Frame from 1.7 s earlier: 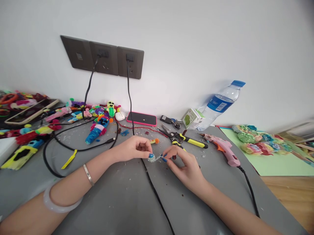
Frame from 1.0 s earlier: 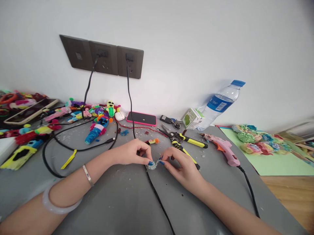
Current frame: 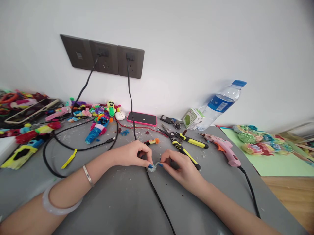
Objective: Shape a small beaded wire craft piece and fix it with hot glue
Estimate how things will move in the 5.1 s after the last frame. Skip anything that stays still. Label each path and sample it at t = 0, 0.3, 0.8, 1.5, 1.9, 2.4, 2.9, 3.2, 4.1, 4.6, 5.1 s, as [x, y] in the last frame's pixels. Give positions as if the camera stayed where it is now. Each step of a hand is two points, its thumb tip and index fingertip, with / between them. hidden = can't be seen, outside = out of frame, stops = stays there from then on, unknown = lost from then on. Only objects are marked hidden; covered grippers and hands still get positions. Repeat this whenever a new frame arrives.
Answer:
small pale beaded wire piece: [154, 168] [154, 168] [154, 167] [154, 167] [155, 158] [155, 163] [155, 161] [154, 164] [154, 166] [155, 162] [157, 156]
left hand: [151, 166]/[149, 167] [152, 166]/[149, 166] [152, 166]/[150, 165] [153, 165]/[150, 164] [155, 155]/[152, 156] [155, 161]/[152, 160] [155, 159]/[152, 159] [155, 162]/[151, 161] [154, 163]/[151, 164] [155, 159]/[154, 160] [154, 155]/[158, 153]
right hand: [163, 161]/[163, 165] [163, 161]/[163, 165] [164, 161]/[164, 164] [164, 160]/[165, 163] [164, 159]/[162, 157] [166, 159]/[164, 163] [163, 160]/[160, 161] [163, 161]/[161, 165] [162, 162]/[160, 166] [163, 159]/[162, 163] [166, 156]/[164, 159]

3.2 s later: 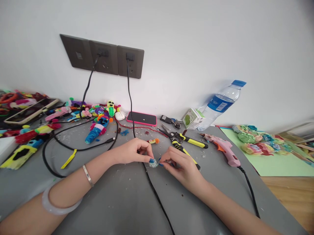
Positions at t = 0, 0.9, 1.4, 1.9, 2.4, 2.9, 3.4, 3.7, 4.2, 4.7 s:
small pale beaded wire piece: [154, 164] [154, 166] [155, 162] [157, 156] stops
left hand: [154, 161]/[151, 161] [154, 163]/[151, 164] [155, 159]/[154, 160] [154, 155]/[158, 153] stops
right hand: [162, 161]/[161, 165] [161, 162]/[160, 166] [163, 159]/[162, 163] [166, 156]/[164, 159] stops

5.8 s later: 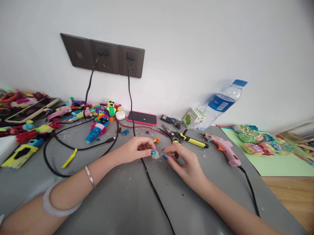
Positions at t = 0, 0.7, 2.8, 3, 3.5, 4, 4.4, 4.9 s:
small pale beaded wire piece: [156, 155] [157, 153] [151, 136] stops
pink hot glue gun: [224, 146] [224, 146] [221, 120] [186, 135] [180, 138] stops
left hand: [154, 152]/[154, 153] [155, 151]/[153, 151] [150, 137]/[146, 136] stops
right hand: [167, 155]/[165, 155] [170, 152]/[167, 145] [211, 131]/[204, 147] [188, 141]/[177, 149] [180, 146]/[173, 156] stops

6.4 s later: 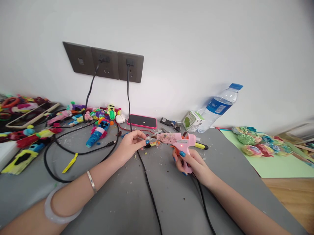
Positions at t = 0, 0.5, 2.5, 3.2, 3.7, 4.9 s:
pink hot glue gun: [179, 142] [180, 142] hidden [229, 151] stops
left hand: [150, 141]/[146, 140] [149, 140]/[145, 139] [147, 137]/[145, 136] [146, 134]/[142, 133] [147, 138]/[143, 138] [148, 140]/[146, 139]

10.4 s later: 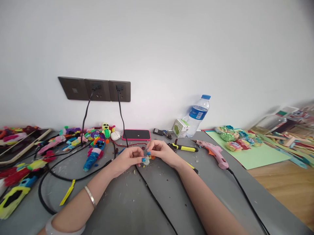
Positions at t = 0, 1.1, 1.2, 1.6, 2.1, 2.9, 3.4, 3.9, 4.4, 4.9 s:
small pale beaded wire piece: [147, 161] [147, 160] [147, 160] [143, 149] [142, 147] [143, 151] [144, 153] [146, 156] [147, 157] [147, 159]
left hand: [147, 158]/[143, 159] [147, 158]/[143, 158] [147, 157]/[143, 158] [141, 145]/[142, 147] [143, 147]/[142, 148] [145, 150]/[139, 153] [147, 152]/[140, 154] [148, 155]/[143, 157] [148, 156]/[144, 158] [147, 157]/[146, 159]
right hand: [147, 152]/[150, 153] [146, 152]/[150, 152] [146, 152]/[150, 152] [149, 145]/[151, 145] [147, 147]/[150, 147] [146, 148]/[150, 148] [146, 149]/[149, 148] [146, 150]/[147, 150] [146, 150]/[147, 151] [145, 153]/[146, 153]

